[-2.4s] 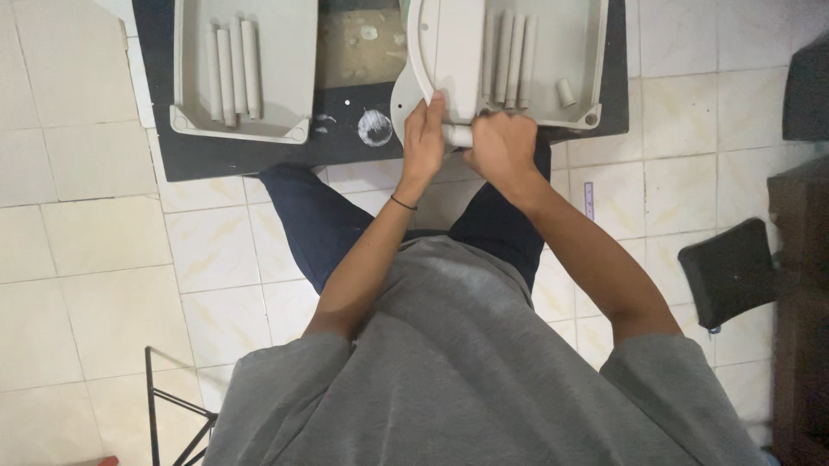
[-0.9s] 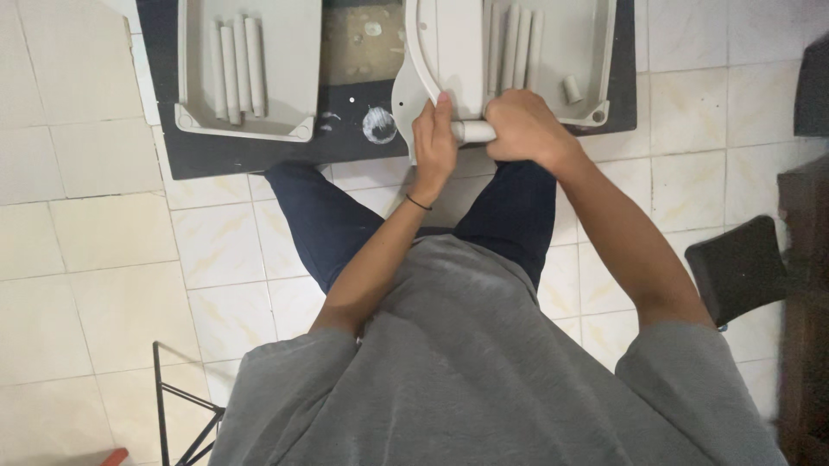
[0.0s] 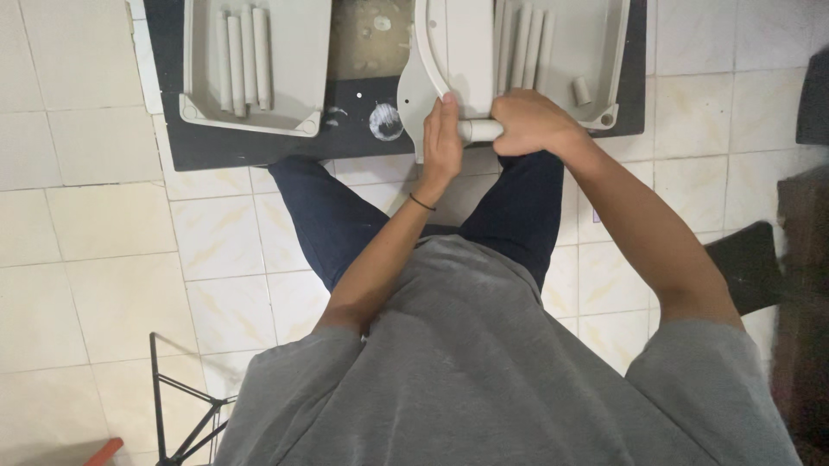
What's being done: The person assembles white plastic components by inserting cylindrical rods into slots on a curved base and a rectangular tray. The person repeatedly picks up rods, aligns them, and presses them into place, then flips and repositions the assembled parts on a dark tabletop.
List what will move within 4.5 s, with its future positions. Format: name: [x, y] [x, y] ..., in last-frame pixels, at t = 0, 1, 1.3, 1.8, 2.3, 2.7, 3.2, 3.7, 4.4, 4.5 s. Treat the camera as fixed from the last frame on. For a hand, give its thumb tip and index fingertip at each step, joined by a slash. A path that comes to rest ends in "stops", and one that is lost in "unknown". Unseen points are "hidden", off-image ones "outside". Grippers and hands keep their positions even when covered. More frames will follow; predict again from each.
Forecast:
white plastic tray with short legs: [456, 58] [451, 54] [451, 56] [456, 65] [457, 82] [450, 68] [441, 74] [436, 82] [423, 70] [426, 64]
short white plastic tube: [488, 129] [478, 127] [477, 132] [463, 168] [463, 193] [447, 181] [454, 183] [461, 185] [460, 182] [465, 176]
short white plastic tube: [582, 91] [582, 91] [582, 91] [582, 91] [582, 91] [582, 91] [582, 91] [582, 91] [561, 111] [558, 114]
left hand: [444, 93]/[458, 96] [434, 99]/[444, 104] [438, 103]/[448, 103] [419, 85]/[398, 51] [471, 59]/[457, 42] [453, 98]/[442, 86] [426, 109]/[429, 92] [410, 90]/[416, 78] [385, 112]/[387, 111] [389, 111]/[383, 104]
right hand: [505, 141]/[506, 131] [492, 145]/[498, 129] [491, 146]/[494, 131] [482, 184]/[487, 172] [465, 214]/[471, 186] [451, 169]/[469, 111] [435, 149]/[470, 81] [476, 158]/[477, 136] [544, 137]/[546, 127] [540, 138]/[545, 131]

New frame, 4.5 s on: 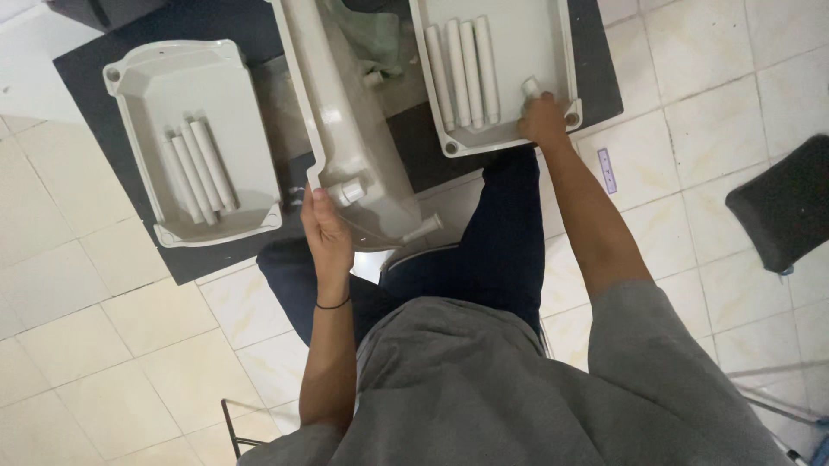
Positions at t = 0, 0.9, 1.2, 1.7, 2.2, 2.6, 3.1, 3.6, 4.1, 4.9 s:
white plastic tray with short legs: [347, 123] [351, 138] [338, 175] [348, 203] [345, 201] [353, 199] [364, 189] [361, 198] [362, 202] [363, 195]
short white plastic tube: [425, 228] [432, 238] [417, 286] [419, 297] [417, 297] [420, 294] [426, 285] [422, 292] [420, 297] [426, 293]
short white plastic tube: [532, 91] [523, 85] [510, 107] [371, 197] [353, 202] [354, 207] [360, 192] [354, 200] [358, 202] [390, 168]
left hand: [320, 195]/[318, 176] [337, 206]/[340, 182] [312, 208]/[312, 187] [295, 164]/[307, 138] [299, 163]/[318, 155] [313, 161]/[321, 147] [326, 157]/[330, 138] [324, 160]/[325, 146] [326, 167]/[330, 152] [343, 167]/[342, 164]
right hand: [520, 119]/[525, 108] [518, 105]/[517, 102] [516, 123]/[516, 121] [411, 183]/[377, 169] [397, 178]/[350, 172] [406, 180]/[344, 175] [366, 136]/[327, 114] [369, 148]/[358, 161] [357, 147]/[345, 140] [432, 163]/[430, 144]

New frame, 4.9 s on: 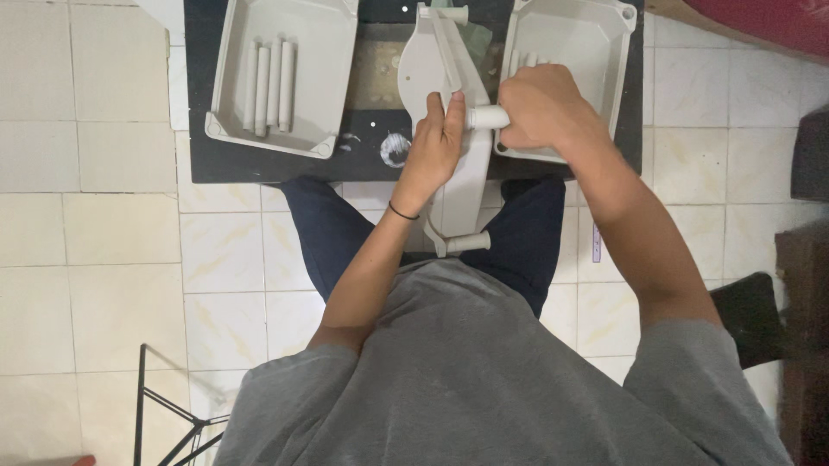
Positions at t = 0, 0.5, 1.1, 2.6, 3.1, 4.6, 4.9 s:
white plastic tray with short legs: [456, 136] [455, 135] [454, 135] [454, 129] [456, 115] [436, 126] [433, 126]
white plastic tray with open corner holes: [567, 78] [567, 78] [567, 78] [567, 78] [567, 78] [591, 103] [593, 99]
short white plastic tube: [473, 241] [467, 242] [468, 243] [459, 247] [416, 235] hidden hidden
short white plastic tube: [492, 116] [488, 116] [482, 123] [489, 137] [485, 164] hidden hidden
left hand: [460, 101]/[448, 109] [461, 97]/[446, 105] [454, 101]/[442, 106] [468, 122]/[450, 122] [479, 149]/[456, 124] [382, 209]/[395, 199] [380, 208]/[394, 201]
right hand: [516, 133]/[519, 119] [501, 131]/[512, 115] [499, 134]/[507, 121] [517, 151]/[514, 146] [481, 178]/[490, 170] [582, 158]/[615, 156] [514, 145]/[533, 112]

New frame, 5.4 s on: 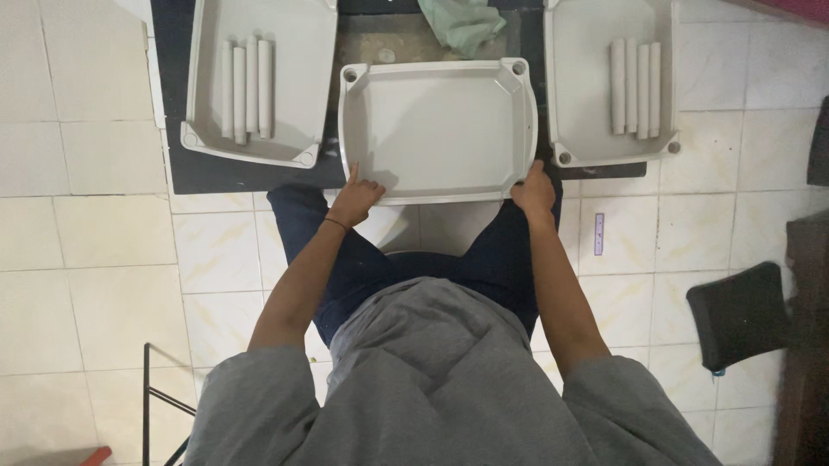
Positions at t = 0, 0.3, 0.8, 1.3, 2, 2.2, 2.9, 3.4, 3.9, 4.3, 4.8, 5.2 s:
white plastic tray with short legs: [438, 131] [445, 128] [438, 108] [435, 109] [432, 116] [433, 117] [427, 108] [428, 106] [429, 103] [434, 95] stops
long white plastic rod: [618, 87] [618, 87] [618, 87] [618, 87] [618, 87] [618, 87] [618, 87] [618, 87] [618, 87] [618, 87] [598, 82] [583, 62]
left hand: [363, 199]/[379, 193] [367, 199]/[380, 192] [379, 191]/[375, 146] [349, 131]/[341, 121] [330, 96]/[344, 117] [330, 99]/[341, 119] [326, 102]/[340, 132] [327, 105]/[338, 137] [327, 98]/[337, 130] [373, 129]/[366, 115] [439, 162]/[434, 149] [462, 163]/[463, 147]
right hand: [518, 183]/[533, 166] [525, 176]/[537, 158] [521, 157]/[537, 126] [520, 142]/[540, 118] [510, 119]/[520, 114] [516, 121]/[522, 119] [512, 125]/[519, 128] [511, 123]/[514, 127] [510, 122]/[513, 123] [566, 132]/[575, 122] [583, 140]/[599, 118] [556, 120]/[572, 102]

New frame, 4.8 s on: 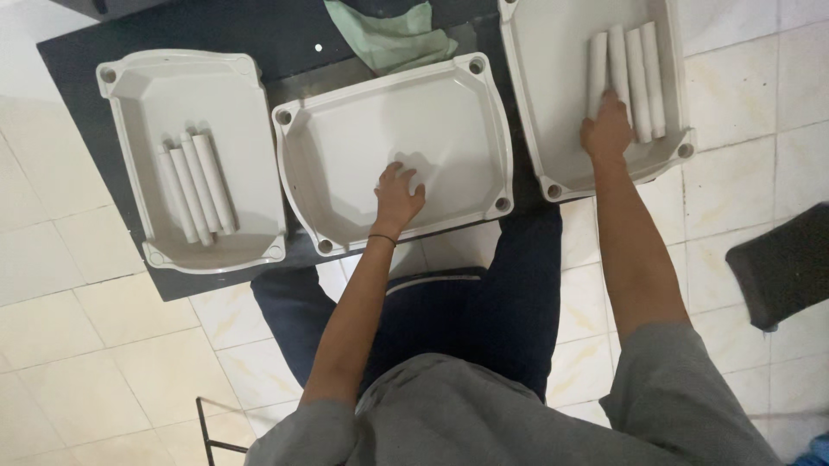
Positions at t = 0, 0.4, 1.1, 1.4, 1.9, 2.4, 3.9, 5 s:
white plastic tray with short legs: [394, 153] [394, 153] [381, 175] [386, 170] [380, 169] [382, 165] [394, 361] [385, 380]
short white plastic tube: hidden hidden hidden hidden hidden hidden [314, 236] [288, 267]
long white plastic rod: [597, 78] [568, 92] [532, 247] [525, 245] [504, 242] [492, 235] [489, 458] [506, 338]
left hand: [422, 188]/[414, 171] [446, 195]/[444, 174] [499, 215]/[502, 193] [492, 210]/[497, 184] [488, 211]/[490, 182] [492, 207]/[493, 178] [392, 281]/[400, 269] [346, 324]/[390, 307]
right hand: [588, 121]/[605, 90] [549, 127]/[567, 96] [521, 212]/[533, 189] [517, 213]/[528, 197] [495, 218]/[503, 204] [495, 201]/[481, 185] [549, 354]/[532, 332] [533, 269]/[521, 250]

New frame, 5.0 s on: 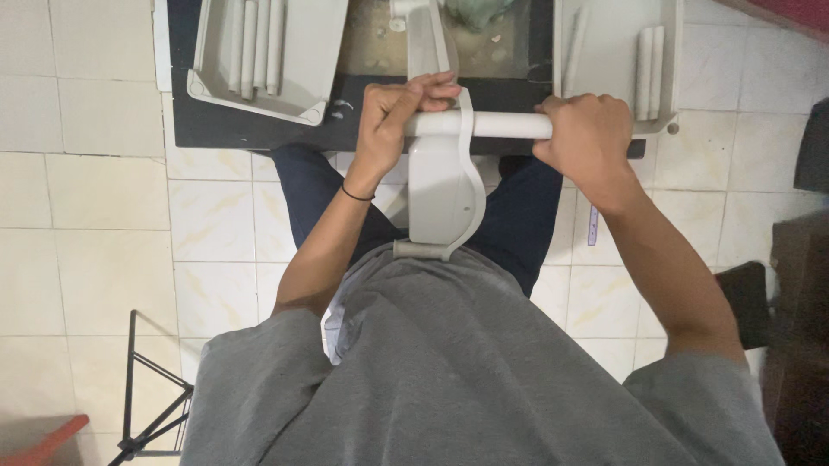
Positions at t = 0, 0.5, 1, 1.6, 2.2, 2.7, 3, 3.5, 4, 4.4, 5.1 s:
white plastic tray with short legs: [440, 136] [439, 133] [425, 136] [425, 136] [428, 133] [439, 78] [432, 48] [430, 17] [428, 10] [421, 23] [420, 26]
short white plastic tube: [402, 6] hidden hidden hidden [385, 6] outside outside outside [397, 18] [395, 86] [388, 82]
long white plastic rod: [541, 126] [552, 139] [532, 143] [535, 144] [537, 138] [562, 148] [531, 167] [503, 144] [484, 143] [480, 124] [477, 128]
left hand: [420, 85]/[447, 104] [430, 100]/[456, 112] [405, 108]/[433, 122] [414, 111]/[440, 123] [421, 111]/[443, 116] [394, 4]/outside outside [450, 37]/outside [447, 87]/[401, 37] [449, 111]/[405, 85] [447, 120]/[395, 78]
right hand: [550, 135]/[544, 115] [543, 159]/[550, 151] [530, 144]/[537, 124] [543, 160]/[541, 146] [544, 151]/[545, 140] [551, 134]/[564, 138] [526, 137]/[547, 164] [502, 153]/[502, 140] [483, 151]/[481, 136] [485, 147]/[487, 131] [464, 143]/[465, 131]

